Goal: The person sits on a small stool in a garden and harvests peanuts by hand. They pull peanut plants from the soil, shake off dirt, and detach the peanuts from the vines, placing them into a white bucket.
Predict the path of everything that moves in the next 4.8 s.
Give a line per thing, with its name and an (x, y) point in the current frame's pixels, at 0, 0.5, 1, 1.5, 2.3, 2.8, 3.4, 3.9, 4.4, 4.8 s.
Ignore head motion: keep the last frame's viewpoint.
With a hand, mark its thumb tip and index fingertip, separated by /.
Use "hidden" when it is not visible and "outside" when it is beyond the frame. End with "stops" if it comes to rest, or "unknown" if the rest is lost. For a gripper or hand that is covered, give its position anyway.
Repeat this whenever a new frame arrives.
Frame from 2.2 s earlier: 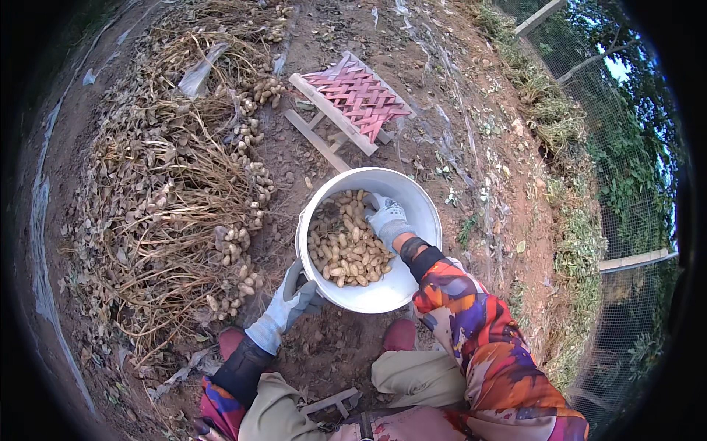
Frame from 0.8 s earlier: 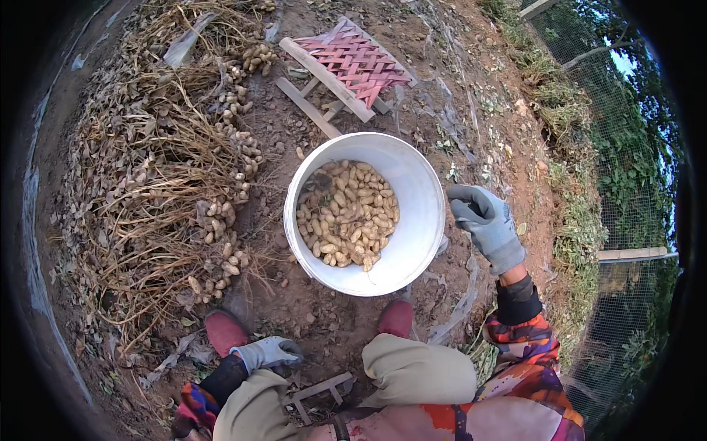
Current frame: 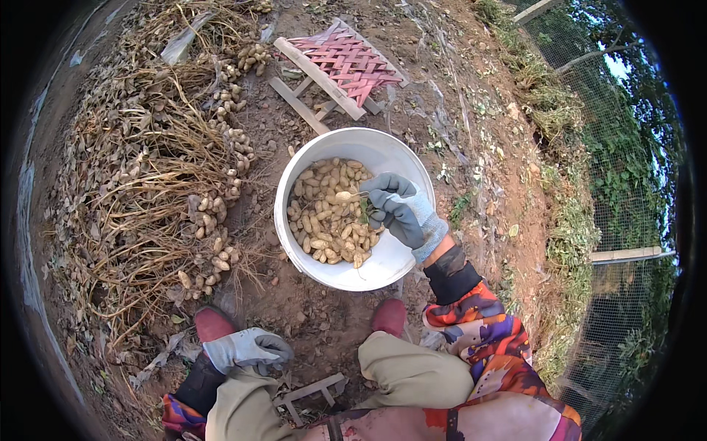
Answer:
peanut sprig with green leaves: (357, 202) (381, 233) hidden hidden hidden hidden hidden hidden hidden hidden
small cluster of peanuts on stems: hidden hidden hidden hidden (373, 203) (371, 225) (350, 219) (381, 223) (367, 222) (363, 220)
left hand: (283, 355)/(292, 351) (361, 251)/(369, 218) (319, 214)/(331, 175) (316, 206)/(326, 172) (375, 231)/(363, 187) (367, 206)/(365, 207) (335, 187)/(345, 196) (373, 206)/(375, 193) (351, 197)/(357, 204) (340, 189)/(369, 194)
right hand: (378, 194)/(371, 189) (400, 231)/(392, 228) (360, 318)/(341, 294) (346, 222)/(351, 209) (378, 200)/(371, 204) (376, 211)/(374, 214) (372, 227)/(372, 216) (388, 209)/(384, 210) (385, 200)/(380, 197) (378, 209)/(375, 196)

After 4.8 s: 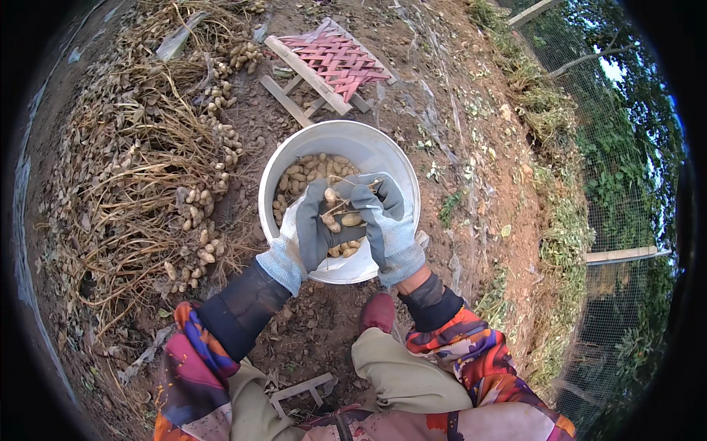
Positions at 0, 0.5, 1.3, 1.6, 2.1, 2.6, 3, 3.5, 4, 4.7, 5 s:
small cluster of peanuts on stems: (341, 209) (357, 203) hidden hidden hidden hidden hidden hidden hidden hidden hidden
thin peanut stem: hidden hidden hidden hidden (339, 212) (334, 227) hidden hidden hidden hidden hidden
left hand: (318, 179)/(349, 185) (339, 186)/(352, 195) (282, 171)/(294, 166) (256, 168)/(275, 168) (313, 201)/(305, 170) (327, 209)/(330, 211) (308, 209)/(299, 171) (229, 181)/(245, 182) (231, 178)/(249, 177) (329, 166)/(372, 185) (374, 245)/(377, 200)
right hand: (355, 197)/(352, 185) (370, 191)/(366, 189) (347, 310)/(333, 291) (343, 220)/(347, 213) (358, 218)/(348, 216) (353, 249)/(337, 246) (339, 357)/(311, 330) (296, 205)/(281, 187) (316, 206)/(316, 202) (410, 197)/(408, 187) (399, 190)/(396, 177)

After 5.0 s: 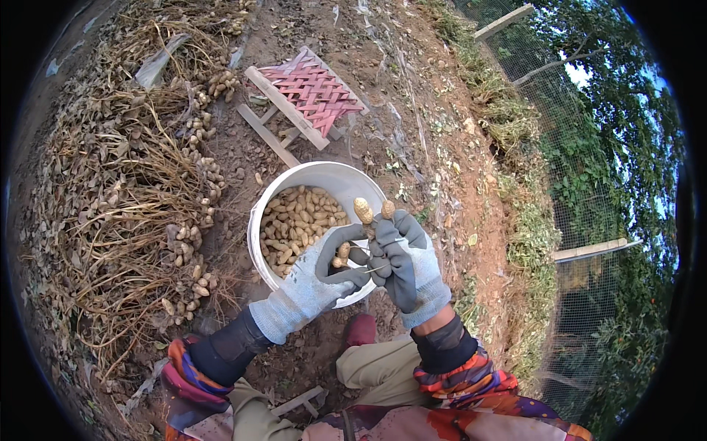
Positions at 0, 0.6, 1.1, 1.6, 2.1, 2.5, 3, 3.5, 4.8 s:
white plastic bucket: (320, 229) (320, 229) (320, 229) (320, 229) (320, 229) (320, 229) (326, 237) (318, 274) (306, 283)
folding stool with pink woven seat: (303, 103) (303, 103) (303, 103) (303, 103) (303, 103) (303, 103) (303, 103) (300, 101) (436, 245)
bunch of peanuts with a long stalk: (370, 228) (349, 230) (321, 274) (347, 247) (337, 280) hidden hidden hidden hidden
left hand: (363, 277)/(363, 238) (345, 261)/(338, 245) (329, 254)/(335, 233) (336, 226)/(340, 228) (342, 241)/(342, 237) (312, 213)/(311, 199) (288, 243)/(250, 208) (272, 320)/(247, 277) (257, 326)/(239, 299)
right hand: (382, 230)/(379, 218) (365, 238)/(360, 224) (336, 273)/(323, 265) (349, 250)/(349, 250) (337, 270)/(324, 266) (305, 369)/(287, 348) (389, 229)/(404, 201) (308, 127)/(323, 107) (444, 281)/(462, 264)

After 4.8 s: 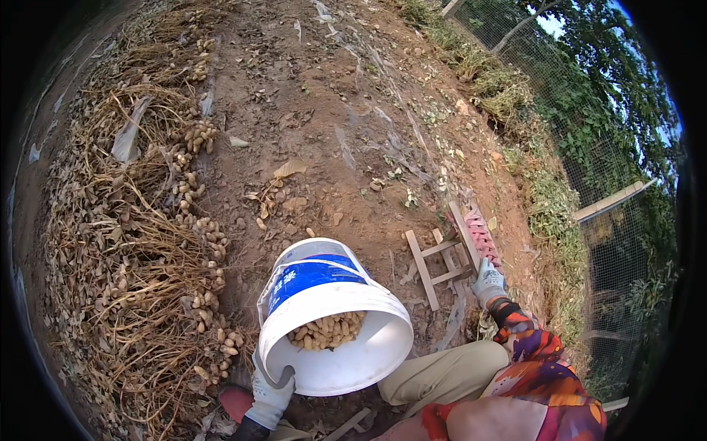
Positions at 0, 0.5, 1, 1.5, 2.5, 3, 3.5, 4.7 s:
white plastic bucket: (331, 318) (329, 322) (326, 322) (330, 326) (326, 272) (312, 224) stops
dried peanut plant: (182, 366) (182, 366) (182, 366) (182, 366) (182, 366) (182, 366) (182, 366) (170, 335)
left hand: (291, 371)/(268, 348) (289, 378)/(274, 355) (281, 362)/(290, 354) (267, 364)/(283, 361) (293, 311)/(274, 290) (210, 268)/(208, 253) (213, 388)/(207, 367) (197, 360)/(170, 333)
right hand: (471, 282)/(485, 260) (323, 235)/(320, 227) (279, 199)/(274, 185) (312, 234)/(309, 226) (401, 258)/(399, 230) (377, 214)/(378, 205) (437, 246)/(423, 228) (393, 403)/(377, 380)

